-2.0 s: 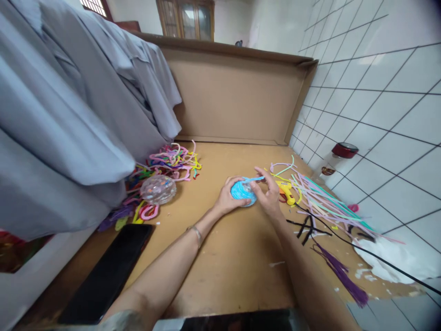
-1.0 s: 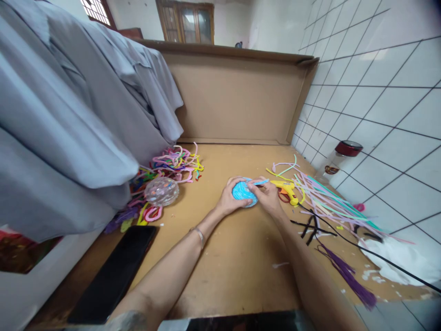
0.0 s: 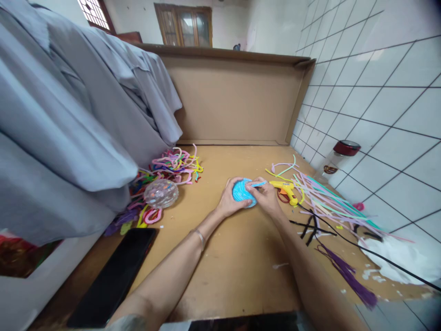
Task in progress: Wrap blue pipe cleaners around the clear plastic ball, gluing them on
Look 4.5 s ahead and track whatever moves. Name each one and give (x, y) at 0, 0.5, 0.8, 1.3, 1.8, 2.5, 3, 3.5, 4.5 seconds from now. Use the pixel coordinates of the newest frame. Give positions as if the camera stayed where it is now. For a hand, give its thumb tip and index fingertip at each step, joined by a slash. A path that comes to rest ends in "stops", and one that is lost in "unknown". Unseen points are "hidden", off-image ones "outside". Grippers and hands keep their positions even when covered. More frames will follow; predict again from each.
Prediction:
left hand: (251, 202)/(243, 180) (250, 202)/(244, 183) (251, 202)/(243, 183) (251, 201)/(246, 183) (250, 201)/(246, 184) (242, 190)/(245, 183) (241, 186)/(244, 184) stops

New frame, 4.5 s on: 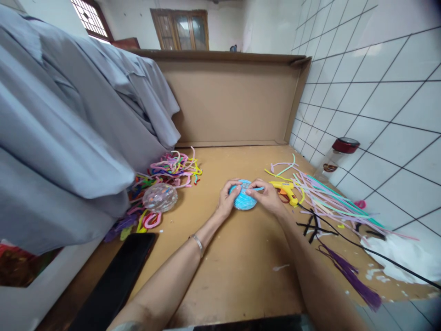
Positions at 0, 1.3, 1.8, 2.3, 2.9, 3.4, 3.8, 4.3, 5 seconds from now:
right hand: (246, 191)/(247, 192) (249, 191)/(237, 186) (251, 189)/(239, 185) (251, 191)/(238, 186) stops

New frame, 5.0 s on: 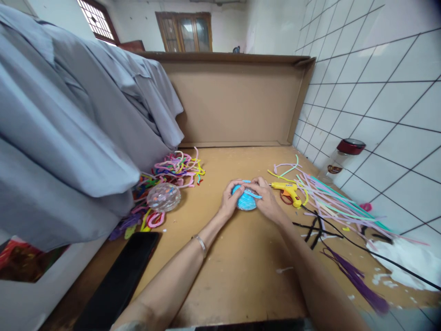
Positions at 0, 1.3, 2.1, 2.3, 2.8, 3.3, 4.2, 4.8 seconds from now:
right hand: (253, 194)/(239, 185) (256, 184)/(247, 181) (248, 189)/(240, 186) (252, 186)/(245, 180) (249, 187)/(242, 185) stops

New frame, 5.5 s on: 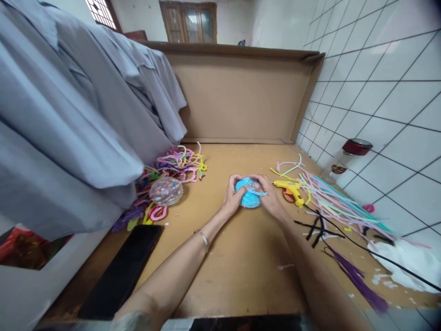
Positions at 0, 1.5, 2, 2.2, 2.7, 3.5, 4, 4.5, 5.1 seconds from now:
left hand: (247, 187)/(242, 181) (251, 190)/(254, 183) (249, 188)/(247, 179) (248, 188)/(246, 179) (246, 186)/(244, 179) (246, 187)/(247, 184) (249, 193)/(249, 183) (257, 199)/(249, 183) (256, 201)/(249, 184)
right hand: (254, 184)/(245, 180) (257, 183)/(256, 184) (262, 182)/(258, 181) (261, 184)/(250, 182) (257, 186)/(247, 179) (255, 188)/(249, 185) (256, 191)/(255, 184) (253, 186)/(255, 188) (255, 188)/(256, 190)

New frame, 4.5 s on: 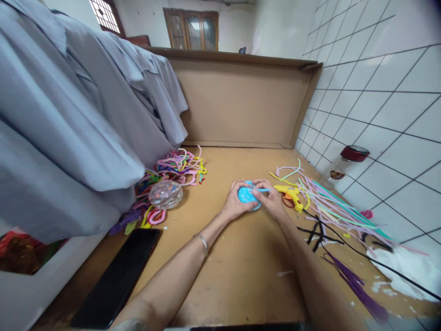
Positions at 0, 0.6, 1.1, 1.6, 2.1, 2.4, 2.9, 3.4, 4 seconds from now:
right hand: (253, 191)/(255, 193) (255, 193)/(256, 195) (253, 197)/(253, 194) (249, 196)/(244, 188) (250, 200)/(246, 195) (251, 199)/(254, 186) (249, 198)/(249, 186) stops

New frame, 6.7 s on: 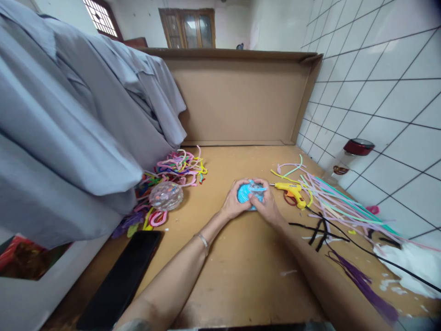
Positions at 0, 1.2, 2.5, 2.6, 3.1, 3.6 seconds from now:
right hand: (251, 195)/(253, 183) (256, 189)/(257, 193) (259, 191)/(255, 190) (262, 187)/(256, 185) (253, 190)/(245, 187) (252, 192)/(247, 186)

